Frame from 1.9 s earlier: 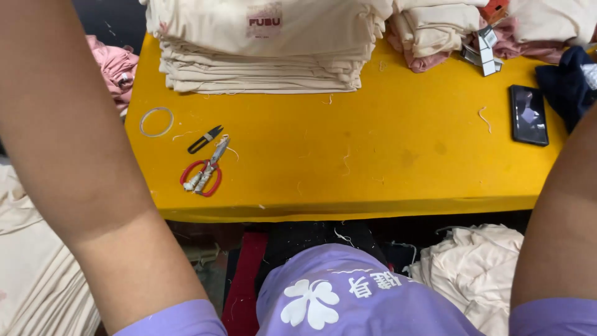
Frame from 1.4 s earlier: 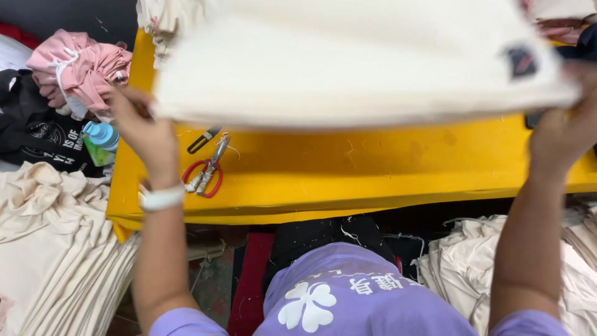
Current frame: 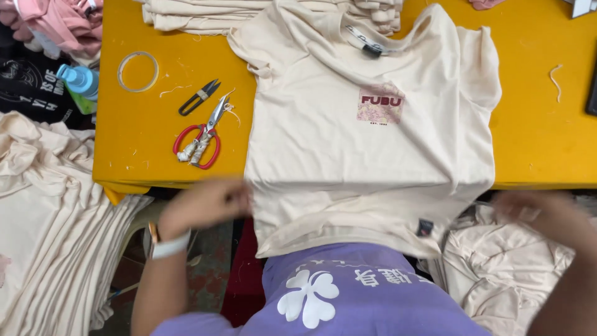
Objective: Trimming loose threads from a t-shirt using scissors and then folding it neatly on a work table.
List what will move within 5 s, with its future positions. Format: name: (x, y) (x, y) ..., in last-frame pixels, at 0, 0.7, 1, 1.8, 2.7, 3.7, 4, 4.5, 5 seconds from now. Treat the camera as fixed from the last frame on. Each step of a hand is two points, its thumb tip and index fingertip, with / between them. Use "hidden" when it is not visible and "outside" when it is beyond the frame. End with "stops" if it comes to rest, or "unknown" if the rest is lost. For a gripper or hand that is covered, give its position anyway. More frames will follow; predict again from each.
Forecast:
cream FUBU t-shirt: (364, 135) (378, 123) (368, 130) (378, 127) (373, 134) (375, 84) (374, 93) (379, 134) (370, 173)
left hand: (253, 206)/(250, 201) outside (329, 26)/(329, 14) outside (263, 96)/(251, 99) (233, 165)/(244, 141) (254, 160)/(255, 156) (153, 216)/(144, 209) (155, 163)/(142, 169)
right hand: (506, 219)/(497, 204) (539, 28)/(589, 7) (403, 17)/(409, 9) (502, 70)/(520, 53) (506, 104)/(518, 99) (518, 160)/(508, 141) (498, 165)/(496, 154) outside outside

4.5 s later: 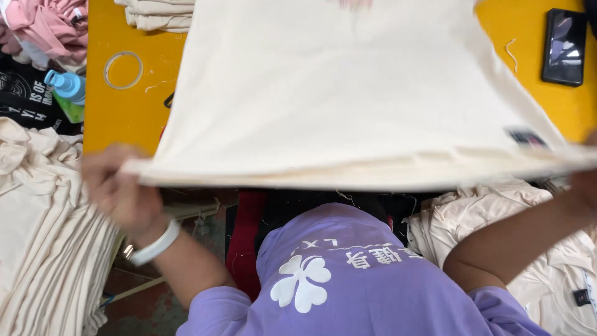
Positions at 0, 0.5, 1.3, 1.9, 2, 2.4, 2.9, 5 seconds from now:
cream FUBU t-shirt: (350, 93) (347, 137) (347, 100) (350, 99) (350, 97) (355, 92) (365, 132) (167, 163)
left hand: (132, 173)/(123, 169) (132, 124)/(120, 129) (225, 31)/(227, 12) (236, 171)/(227, 166) (238, 168)/(228, 167) (172, 125)/(175, 119) (155, 43)/(131, 31) unknown
right hand: (581, 121)/(588, 125) (566, 54)/(571, 51) (468, 32)/(461, 21) (459, 176)/(472, 180) (454, 175)/(473, 179) (530, 108)/(548, 101) (574, 26)/(570, 13) outside

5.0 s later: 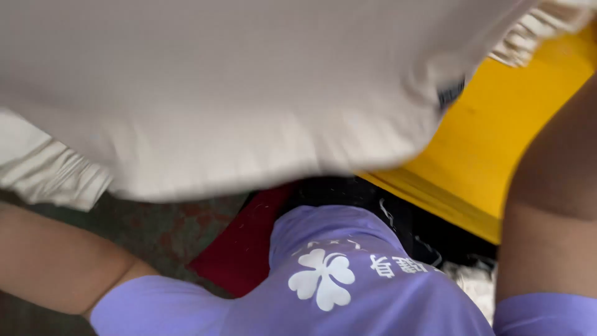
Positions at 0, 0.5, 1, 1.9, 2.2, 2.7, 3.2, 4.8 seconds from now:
cream FUBU t-shirt: (252, 89) (156, 239) outside hidden hidden hidden hidden (193, 20)
cream FUBU t-shirt: outside outside outside outside outside outside (536, 335) outside
right hand: (578, 23)/(580, 38) (226, 80)/(220, 79) (182, 23)/(175, 1) (500, 261)/(517, 263) outside outside outside unknown

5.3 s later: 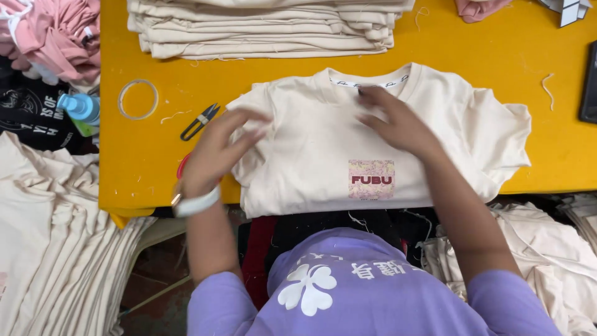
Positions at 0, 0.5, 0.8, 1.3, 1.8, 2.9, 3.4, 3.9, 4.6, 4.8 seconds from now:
cream FUBU t-shirt: (368, 149) (373, 150) (379, 149) (382, 145) (370, 148) (368, 139) stops
black thread snips: (200, 122) (200, 122) (200, 122) (200, 122) (200, 122) (244, 78) (352, 92) (360, 82) (356, 97) (355, 93)
left hand: (263, 131)/(269, 118) (291, 95)/(293, 77) (275, 90)/(279, 84) (269, 81)/(275, 78) (311, 79)/(319, 74) (252, 76)/(242, 67) (349, 95)/(343, 87) (352, 87)/(346, 82) (353, 98)/(351, 90) (350, 93)/(346, 84)
right hand: (360, 118)/(357, 90) (325, 111)/(344, 58) (327, 112)/(351, 62) (330, 109)/(351, 56) (432, 83)/(434, 73) (355, 100)/(350, 90) (368, 83)/(364, 85) (363, 99)/(365, 94) (374, 85)/(373, 86) (366, 93)/(366, 92)

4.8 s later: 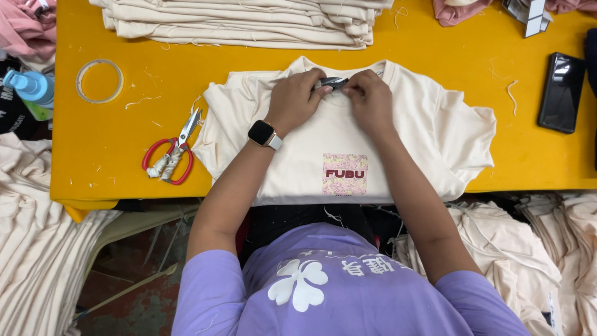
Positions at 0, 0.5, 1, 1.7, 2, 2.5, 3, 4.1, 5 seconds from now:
cream FUBU t-shirt: (345, 138) (346, 137) (346, 141) (346, 143) (345, 146) stops
black thread snips: (332, 83) (345, 91) (185, 95) (185, 95) (184, 75) (386, 137) (396, 124) (386, 143) (378, 138)
left hand: (329, 87)/(325, 79) (341, 91)/(335, 84) (200, 54)/(182, 43) (335, 126)/(353, 114) (186, 79)/(155, 72) (353, 133)/(360, 119) (369, 115)/(368, 114) (363, 140)/(360, 130) (358, 141)/(358, 126)
right hand: (345, 88)/(345, 88) (357, 80)/(355, 83) (397, 69)/(404, 59) (388, 137)/(385, 130) (386, 140)/(384, 140) (369, 144)/(373, 140) (365, 146)/(372, 142) (377, 132)/(378, 135) (382, 142)/(380, 141)

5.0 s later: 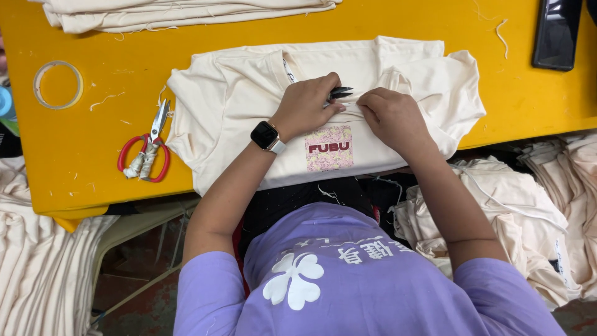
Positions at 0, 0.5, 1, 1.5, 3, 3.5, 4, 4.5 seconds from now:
black thread snips: (339, 93) (337, 96) (350, 100) (334, 91) (352, 96) (342, 87) (339, 83) (350, 88)
left hand: (339, 107)/(336, 91) (347, 108)/(339, 92) (354, 104)/(348, 96) (337, 106)/(335, 92) (349, 104)/(345, 99) (344, 99)/(340, 91) (336, 101)/(336, 89) (348, 102)/(352, 96)
right hand: (364, 105)/(362, 104) (365, 100)/(371, 103) (368, 99)/(371, 102) (365, 98)/(368, 95) (355, 109)/(356, 108) (354, 108)/(356, 107) (354, 111)/(355, 106) (351, 113)/(349, 106)

